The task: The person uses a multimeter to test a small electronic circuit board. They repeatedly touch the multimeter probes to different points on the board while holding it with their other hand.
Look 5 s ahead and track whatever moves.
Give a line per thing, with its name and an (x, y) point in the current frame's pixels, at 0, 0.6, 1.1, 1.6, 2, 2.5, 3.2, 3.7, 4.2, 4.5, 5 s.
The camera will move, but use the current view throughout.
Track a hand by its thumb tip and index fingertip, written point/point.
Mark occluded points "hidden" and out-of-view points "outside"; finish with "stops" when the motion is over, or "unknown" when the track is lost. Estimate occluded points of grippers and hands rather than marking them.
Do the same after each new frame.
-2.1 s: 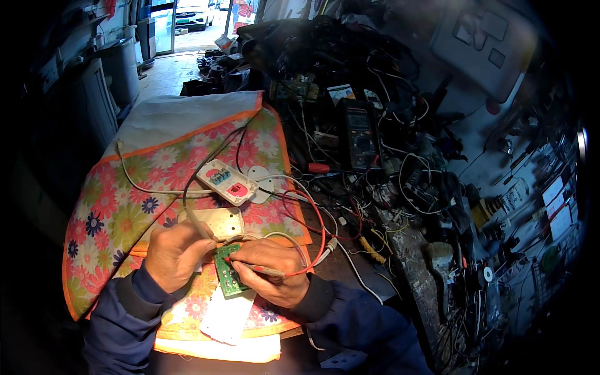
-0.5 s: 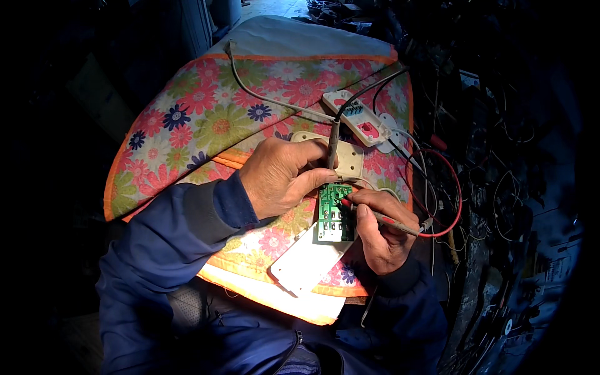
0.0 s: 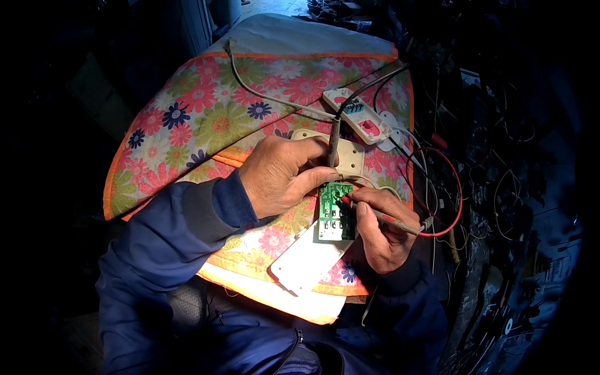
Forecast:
green circuit board: (336, 212) (339, 211) (340, 211) (347, 211) (354, 223) (349, 255) (345, 270) (345, 270) (340, 272) stops
red multimeter probe: (380, 216) (394, 215) (394, 209) (402, 208) (395, 231) (384, 257) (379, 263) stops
black multimeter probe: (334, 144) (313, 113) (322, 161) stops
left hand: (329, 173)/(331, 165) (305, 145)/(302, 130) (315, 203)/(306, 182) (338, 212)/(342, 192) (337, 227)/(347, 211) (327, 252)/(342, 250) (322, 263)/(335, 256) stops
right hand: (359, 206)/(357, 196) (371, 205)/(388, 179) (373, 200)/(384, 180) (373, 206)/(388, 180) (366, 231)/(375, 214) (362, 262)/(370, 260) (356, 273)/(364, 274) (355, 273)/(363, 274) (349, 277)/(358, 276) stops

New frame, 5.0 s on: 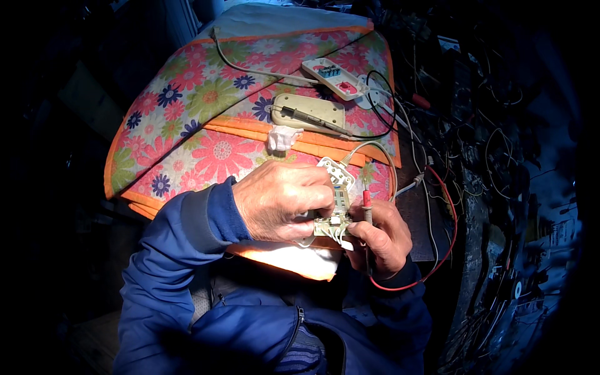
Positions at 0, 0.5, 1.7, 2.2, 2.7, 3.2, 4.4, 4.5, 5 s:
green circuit board: (331, 226) (331, 226) (332, 159) (329, 162) stops
red multimeter probe: (367, 217) (367, 215) (381, 151) (378, 151) (375, 149) (376, 151) (402, 161) (396, 176) (370, 183)
black multimeter probe: (304, 117) (304, 117) (304, 117) (304, 117) (304, 117) (310, 122) (299, 100) (299, 99) (292, 96)
left hand: (313, 221)/(321, 210) (312, 219)/(322, 209) (325, 144)/(331, 136) (312, 139)/(323, 136) (273, 90)/(277, 80) (293, 130)/(299, 112) (317, 134)/(313, 128) (318, 132)/(314, 127) (311, 132)/(309, 117)
right hand: (344, 231)/(351, 225) (345, 230)/(351, 222) (346, 145)/(346, 122) (350, 149)/(350, 126) (347, 149)/(348, 127) (346, 148)/(348, 126) (376, 152)/(386, 119) (370, 162)/(375, 130) (352, 173)/(354, 143)

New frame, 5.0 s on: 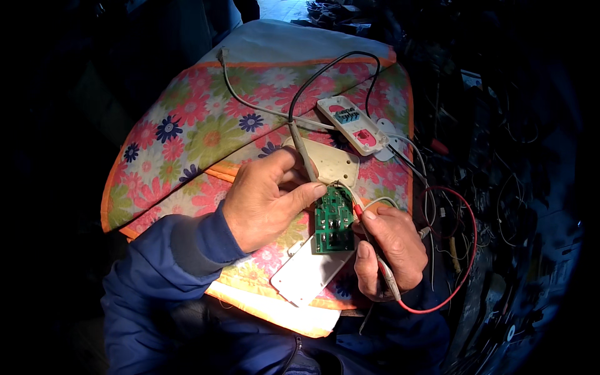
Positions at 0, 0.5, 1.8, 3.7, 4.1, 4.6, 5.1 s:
red multimeter probe: (378, 253) (375, 258) (373, 247) (355, 246) (372, 245) (371, 253) (366, 248)
black multimeter probe: (303, 152) (299, 144) (307, 150) (315, 156) (305, 148) (303, 146) (299, 143)
right hand: (361, 239)/(366, 211) (359, 243)/(365, 218) (353, 230)/(358, 213) (347, 228)/(351, 213) (355, 226)/(354, 213) (350, 234)/(352, 218) (345, 232)/(348, 214)

